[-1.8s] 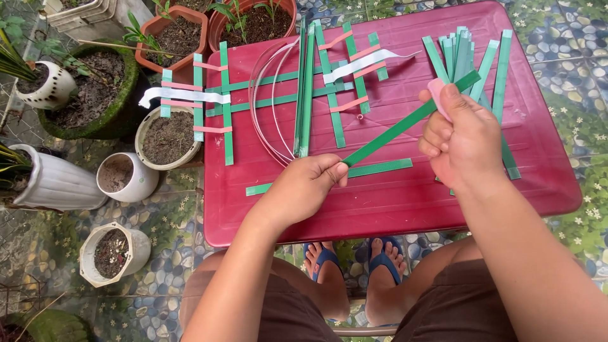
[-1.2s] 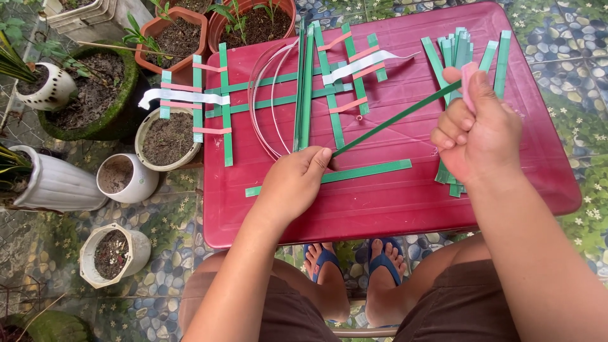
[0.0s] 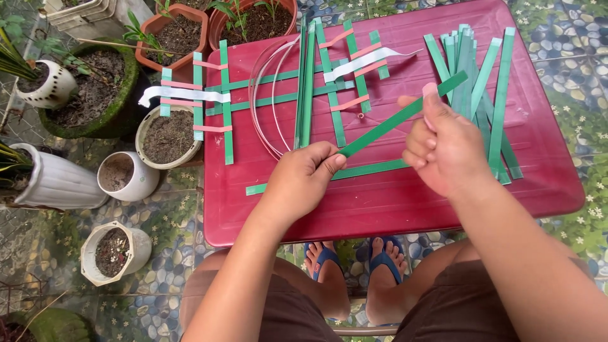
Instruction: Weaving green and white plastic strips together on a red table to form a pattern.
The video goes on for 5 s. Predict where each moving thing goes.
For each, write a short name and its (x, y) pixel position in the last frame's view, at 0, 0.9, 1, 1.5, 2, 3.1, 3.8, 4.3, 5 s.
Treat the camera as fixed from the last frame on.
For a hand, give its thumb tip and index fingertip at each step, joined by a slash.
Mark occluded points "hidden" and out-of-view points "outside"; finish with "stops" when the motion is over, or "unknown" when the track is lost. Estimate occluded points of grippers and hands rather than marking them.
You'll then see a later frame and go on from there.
green plastic strip: (389, 124) (401, 122) (401, 121) (396, 123) (384, 98) (463, 106) stops
green plastic strip: (336, 175) (336, 175) (336, 175) (336, 175) (336, 175) (342, 179) (334, 162) (375, 144) (385, 132)
small pink tool: (429, 97) (359, 139) (374, 128) (426, 96) (494, 82) (471, 88) (408, 110) (431, 98) (410, 106)
left hand: (339, 157)/(338, 170) (346, 157)/(346, 171) (347, 155)/(346, 171) (340, 158)/(340, 170) (326, 146)/(327, 161) (330, 185)/(330, 178) (329, 177)/(325, 176) (346, 165)/(353, 168) (349, 164)/(352, 172)
right hand: (433, 89)/(411, 112) (363, 132)/(367, 162) (376, 117)/(389, 155) (430, 86)/(433, 119) (508, 61)/(475, 72) (458, 82)/(459, 102) (399, 109)/(392, 122) (440, 89)/(414, 92) (417, 98)/(396, 118)

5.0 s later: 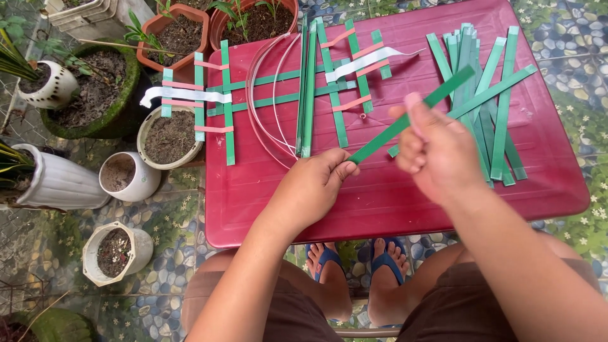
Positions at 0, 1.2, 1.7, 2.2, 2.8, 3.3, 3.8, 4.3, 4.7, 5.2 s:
green plastic strip: (389, 132) (389, 139) (393, 131) (393, 136) (388, 112) (395, 131) (391, 129) (386, 131) (397, 127) (387, 137)
small pink tool: (413, 106) (433, 96) (393, 117) (454, 88) (417, 104) (423, 99) (414, 102) (394, 115) (365, 146) (405, 108)
left hand: (352, 164)/(354, 172) (355, 165)/(358, 174) (353, 162)/(356, 172) (352, 164)/(351, 178) (346, 155)/(355, 157) (352, 167)/(357, 176) (350, 165)/(357, 170) (350, 162)/(356, 169) (357, 164)/(360, 173) (353, 166)/(359, 174)
right hand: (421, 98)/(399, 118) (434, 90)/(411, 102) (399, 107)/(401, 137) (459, 77)/(435, 87) (424, 103)/(410, 126) (431, 94)/(402, 107) (422, 92)/(410, 128) (401, 108)/(375, 121) (359, 148)/(353, 164) (411, 102)/(406, 128)

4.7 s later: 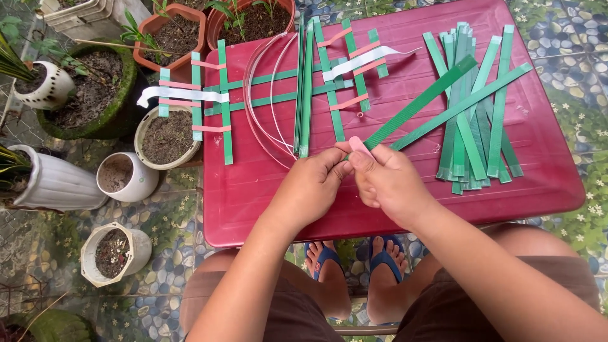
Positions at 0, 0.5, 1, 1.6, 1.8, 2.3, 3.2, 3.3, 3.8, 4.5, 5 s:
green plastic strip: (389, 128) (381, 138) (381, 141) (311, 157) (277, 136) (346, 141) (385, 124) (380, 132) stops
small pink tool: (359, 147) (398, 109) (439, 92) (392, 121) (412, 104) (369, 141) (364, 143) (361, 144) (367, 135) (381, 119) (350, 148)
left hand: (352, 165)/(355, 173) (347, 166)/(354, 175) (344, 168)/(347, 179) (333, 139)/(349, 121) (293, 127)/(323, 129) (342, 151)/(355, 167) (355, 158)/(358, 183) (354, 162)/(356, 185) (352, 168)/(355, 189) (350, 168)/(351, 191) (349, 164)/(350, 186)
right hand: (353, 149)/(347, 165) (404, 103)/(399, 128) (441, 81)/(419, 92) (398, 116)/(372, 116) (417, 104)/(393, 100) (362, 149)/(353, 157) (363, 141)/(343, 155) (357, 140)/(357, 162) (370, 129)/(365, 153) (388, 117)/(384, 133) (351, 146)/(346, 163)

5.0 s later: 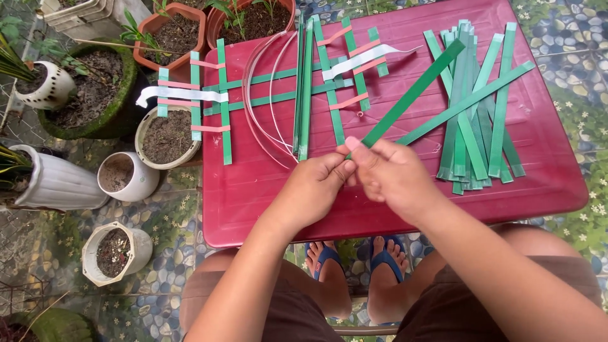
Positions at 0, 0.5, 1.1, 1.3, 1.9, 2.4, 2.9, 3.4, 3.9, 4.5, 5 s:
green plastic strip: (380, 130) (388, 134) (398, 125) (395, 123) (379, 138) (384, 128) (381, 132) (394, 125) (398, 127) (377, 90) (367, 86)
small pink tool: (353, 145) (408, 104) (454, 84) (406, 103) (385, 122) (372, 132) (380, 124) (396, 110) (438, 87) (417, 107) (399, 98)
left hand: (353, 161)/(353, 184) (354, 166)/(354, 191) (363, 171)/(351, 170) (357, 165)/(353, 178) (356, 164)/(356, 189) (354, 162)/(355, 187) (354, 162)/(354, 186) (357, 162)/(355, 188) (357, 166)/(352, 191) (339, 148)/(352, 154) (333, 146)/(350, 146)
right hand: (354, 143)/(349, 160) (414, 96)/(407, 120) (460, 71)/(433, 82) (411, 99)/(382, 103) (387, 120)/(365, 134) (373, 129)/(362, 153) (381, 123)/(376, 145) (402, 102)/(409, 134) (442, 81)/(419, 92) (414, 120)/(411, 97) (395, 128)/(411, 84)

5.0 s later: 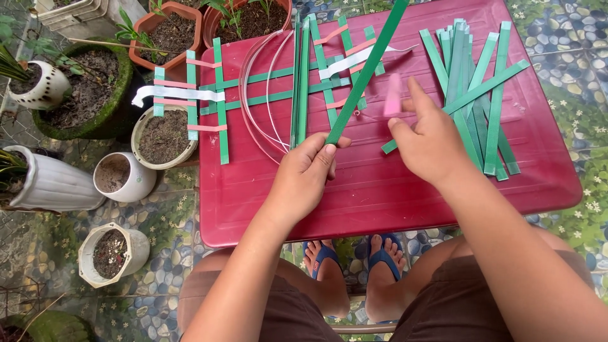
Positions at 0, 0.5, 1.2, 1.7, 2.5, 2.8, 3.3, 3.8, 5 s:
green plastic strip: (362, 85) (344, 80) (358, 80) (362, 79) (332, 72) (330, 93) hidden hidden hidden
small pink tool: (393, 97) (369, 94) stops
bundle of green plastic strips: (466, 106) (466, 106) (472, 104) (472, 101) (468, 83) (429, 91) (385, 98) (368, 114) (369, 103)
left hand: (328, 145)/(345, 145) (326, 143)/(343, 130) (329, 146)/(348, 137) (330, 147)/(349, 139) (327, 151)/(338, 148) (334, 148)/(348, 137) (356, 163)/(367, 123) (371, 169)/(338, 105) (372, 128)/(364, 90)
right hand: (389, 126)/(405, 83) (431, 94)/(503, 72) (459, 129)/(489, 101) (466, 128)/(486, 99) (453, 106)/(453, 102) (409, 117)/(397, 114) (342, 141)/(362, 108) (347, 130)/(341, 125) (380, 164)/(379, 165)

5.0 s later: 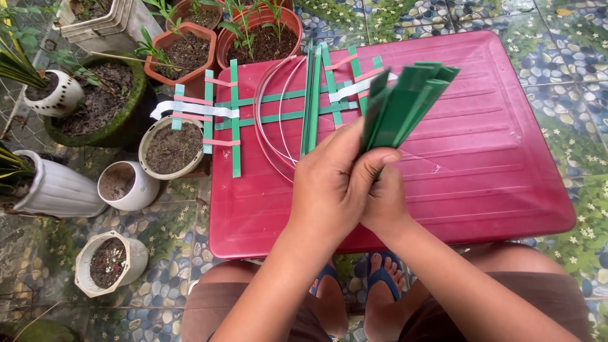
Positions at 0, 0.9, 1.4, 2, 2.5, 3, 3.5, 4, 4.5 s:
bundle of green plastic strips: (387, 128) (372, 129) (357, 136) (338, 143) (354, 142) (369, 135) (376, 135) (373, 135) (389, 139)
left hand: (391, 153)/(385, 117) (370, 137)/(377, 120) (349, 137)/(354, 119) (351, 187)/(340, 114) (377, 164)/(348, 117) (374, 159)/(367, 130) (386, 163)/(370, 121) (391, 164)/(364, 118) (408, 170)/(372, 119)
right hand: (385, 183)/(384, 184) (348, 171)/(353, 179) (341, 177)/(342, 178) (346, 178)/(349, 180) (378, 190)/(379, 191) (378, 199)/(380, 201) (378, 200)/(381, 203) (378, 201)/(381, 204) (363, 189)/(369, 194)

